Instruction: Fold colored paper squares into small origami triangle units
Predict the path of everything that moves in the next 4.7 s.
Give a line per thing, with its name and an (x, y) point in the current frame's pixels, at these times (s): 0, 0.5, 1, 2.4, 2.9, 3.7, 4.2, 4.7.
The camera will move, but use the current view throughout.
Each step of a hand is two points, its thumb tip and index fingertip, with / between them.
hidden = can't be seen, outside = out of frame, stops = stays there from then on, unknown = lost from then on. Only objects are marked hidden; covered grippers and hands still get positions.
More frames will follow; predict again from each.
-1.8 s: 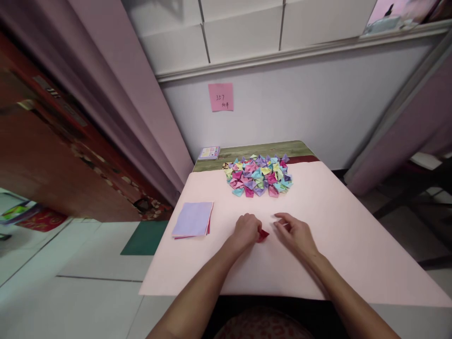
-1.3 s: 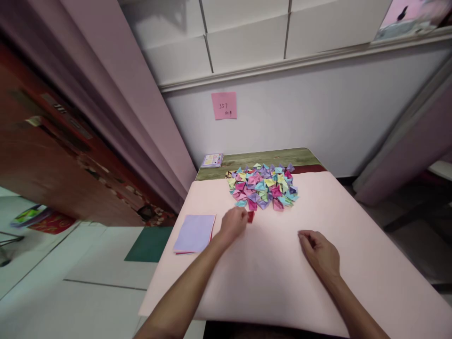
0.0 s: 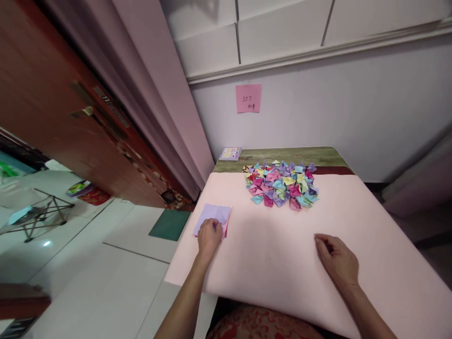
lavender paper square: (214, 218) (214, 217) (273, 232) (279, 231) (280, 231) (279, 223) (279, 220) (286, 225)
left hand: (219, 224)/(219, 225) (217, 227)/(219, 228) (274, 256)/(282, 250) (282, 256)/(286, 248) (282, 256)/(286, 249) (285, 227)/(281, 229) (287, 229)/(287, 229) (297, 241)/(291, 233)
right hand: (319, 241)/(318, 237) (320, 241)/(318, 237) (305, 248)/(299, 227) (287, 234)/(295, 235) (291, 224)/(298, 218) (294, 231)/(293, 220) (299, 234)/(301, 233) (298, 234)/(295, 233)

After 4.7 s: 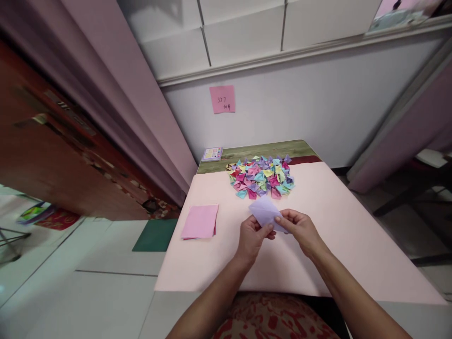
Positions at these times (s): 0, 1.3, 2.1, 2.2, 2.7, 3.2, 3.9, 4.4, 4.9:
lavender paper square: (266, 213) (274, 218) (274, 221) (272, 220) (274, 224) (266, 214) (270, 211) stops
left hand: (275, 223)/(271, 219) (275, 225)/(274, 221) (274, 227)/(274, 226) (272, 226)/(272, 226) (279, 242)/(276, 231) (275, 224)/(282, 234) (274, 217)/(271, 214) stops
right hand: (276, 217)/(275, 218) (276, 225)/(280, 217) (277, 236)/(276, 228) (278, 239)/(274, 228) (282, 234)/(273, 231) (274, 221)/(273, 217) (278, 213)/(277, 201) (280, 217)/(275, 211) (276, 222)/(269, 214)

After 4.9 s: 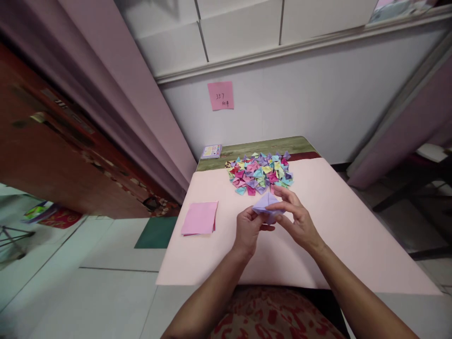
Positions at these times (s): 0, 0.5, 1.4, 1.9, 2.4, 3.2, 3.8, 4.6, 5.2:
lavender paper square: (267, 205) (267, 204) (266, 211) (271, 215) (269, 207) (269, 210) (277, 218) (274, 220) (272, 212)
left hand: (271, 211)/(270, 209) (266, 209)/(268, 208) (269, 214)/(264, 212) (275, 217)/(268, 215) (271, 212)/(266, 207) (272, 221)/(266, 206) (273, 219)/(274, 219) (273, 218)/(269, 223) (270, 212)/(269, 211)
right hand: (273, 216)/(267, 209) (274, 213)/(270, 206) (274, 212)/(274, 209) (273, 212)/(273, 216) (275, 211)/(274, 201) (273, 213)/(273, 214) (280, 218)/(282, 226) (277, 217)/(282, 224) (278, 213)/(276, 210)

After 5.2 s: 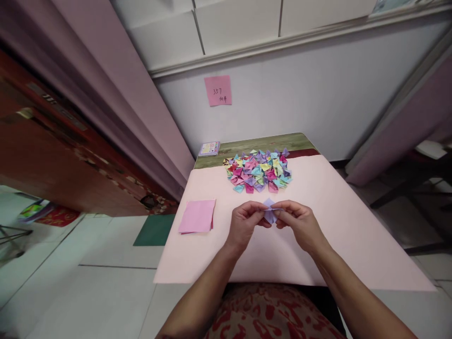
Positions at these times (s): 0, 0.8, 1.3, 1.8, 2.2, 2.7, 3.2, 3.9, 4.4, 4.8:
left hand: (267, 211)/(267, 210) (268, 213)/(271, 208) (271, 215)/(269, 216) (273, 215)/(264, 209) (270, 214)/(260, 203) (273, 220)/(271, 216) (274, 215)/(268, 213) (270, 214)/(269, 211) (273, 216)/(271, 210) (272, 216)/(277, 212)
right hand: (275, 212)/(273, 209) (275, 212)/(270, 208) (272, 214)/(273, 215) (274, 211)/(271, 204) (277, 214)/(270, 211) (275, 215)/(275, 221) (272, 214)/(274, 213) (275, 213)/(274, 212) (274, 216)/(271, 207) (277, 214)/(272, 211)

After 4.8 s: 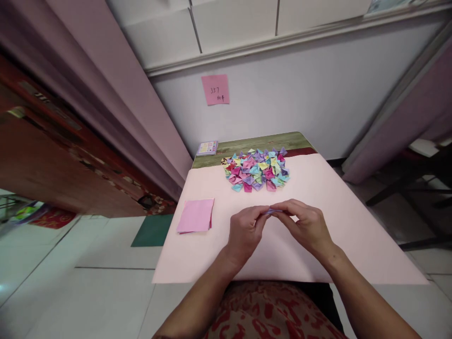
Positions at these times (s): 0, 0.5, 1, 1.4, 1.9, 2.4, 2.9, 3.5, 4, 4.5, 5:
lavender paper square: (272, 212) (268, 222) (257, 219) (258, 218) (258, 217) (257, 218) (258, 218) (258, 218) (257, 218) (257, 216) (269, 182)
left hand: (270, 214)/(274, 210) (271, 220)/(268, 224) (238, 210)/(236, 210) (256, 216)/(252, 212) (254, 218)/(256, 217) (252, 220)/(255, 215) (252, 213)/(254, 214) (254, 214)/(256, 215) (256, 212)/(255, 215) (242, 212)/(244, 213) (241, 213)/(244, 212)
right hand: (275, 212)/(270, 209) (267, 218)/(268, 222) (285, 214)/(284, 215) (264, 220)/(260, 214) (266, 219)/(262, 219) (266, 220)/(265, 221) (263, 223)/(264, 223) (263, 222)/(262, 223) (265, 222)/(262, 221) (265, 222)/(262, 221) (269, 180)/(270, 178)

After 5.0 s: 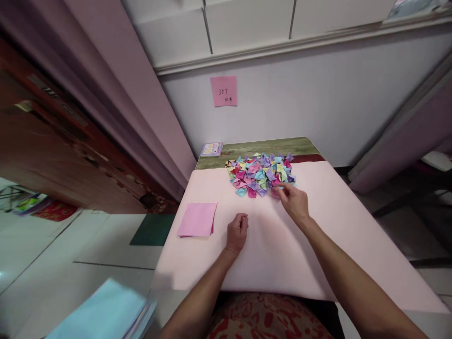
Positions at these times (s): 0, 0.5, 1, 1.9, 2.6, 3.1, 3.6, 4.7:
light blue paper square: (102, 315) (102, 315) (102, 315) (192, 214) (186, 213) (267, 235) (264, 234) (271, 249)
left hand: (245, 219)/(247, 218) (260, 241)/(264, 237) (222, 250)/(210, 230) (205, 226)/(198, 212) (190, 219)/(191, 222) (263, 251)/(270, 248) (258, 245)/(263, 242) (264, 243)/(260, 235)
right hand: (276, 187)/(276, 185) (277, 226)/(275, 227) (277, 228)/(275, 228) (276, 228)/(275, 228) (276, 227)/(275, 227) (282, 231)/(283, 209) (282, 236)/(276, 229) (308, 236)/(305, 215)

